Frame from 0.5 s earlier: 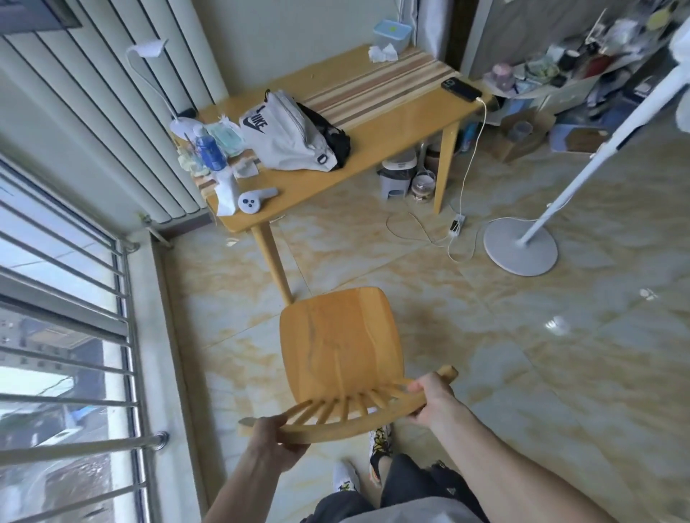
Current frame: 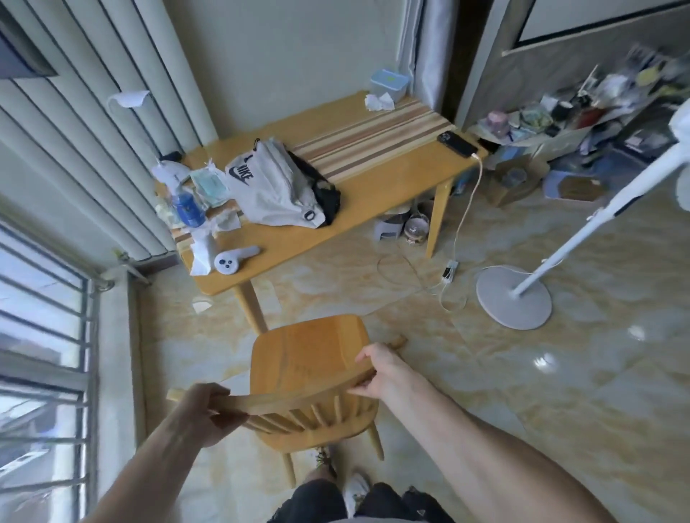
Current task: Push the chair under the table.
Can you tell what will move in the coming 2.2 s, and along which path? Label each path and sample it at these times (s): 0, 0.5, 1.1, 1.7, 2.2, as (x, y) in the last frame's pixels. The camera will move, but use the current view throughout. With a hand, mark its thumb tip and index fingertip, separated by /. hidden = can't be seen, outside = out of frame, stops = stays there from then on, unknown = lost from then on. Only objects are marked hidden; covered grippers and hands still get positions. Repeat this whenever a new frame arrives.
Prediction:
wooden spindle-back chair: (310, 388) (307, 274) (337, 217) (359, 214) (361, 209)
left hand: (233, 398)/(230, 403) (258, 273)/(255, 276) (305, 229)/(304, 229) (331, 230)/(329, 231) (328, 227)/(329, 229)
right hand: (352, 369)/(352, 363) (358, 263)/(359, 262) (376, 199)/(380, 195) (395, 199)/(392, 199) (393, 188)/(395, 195)

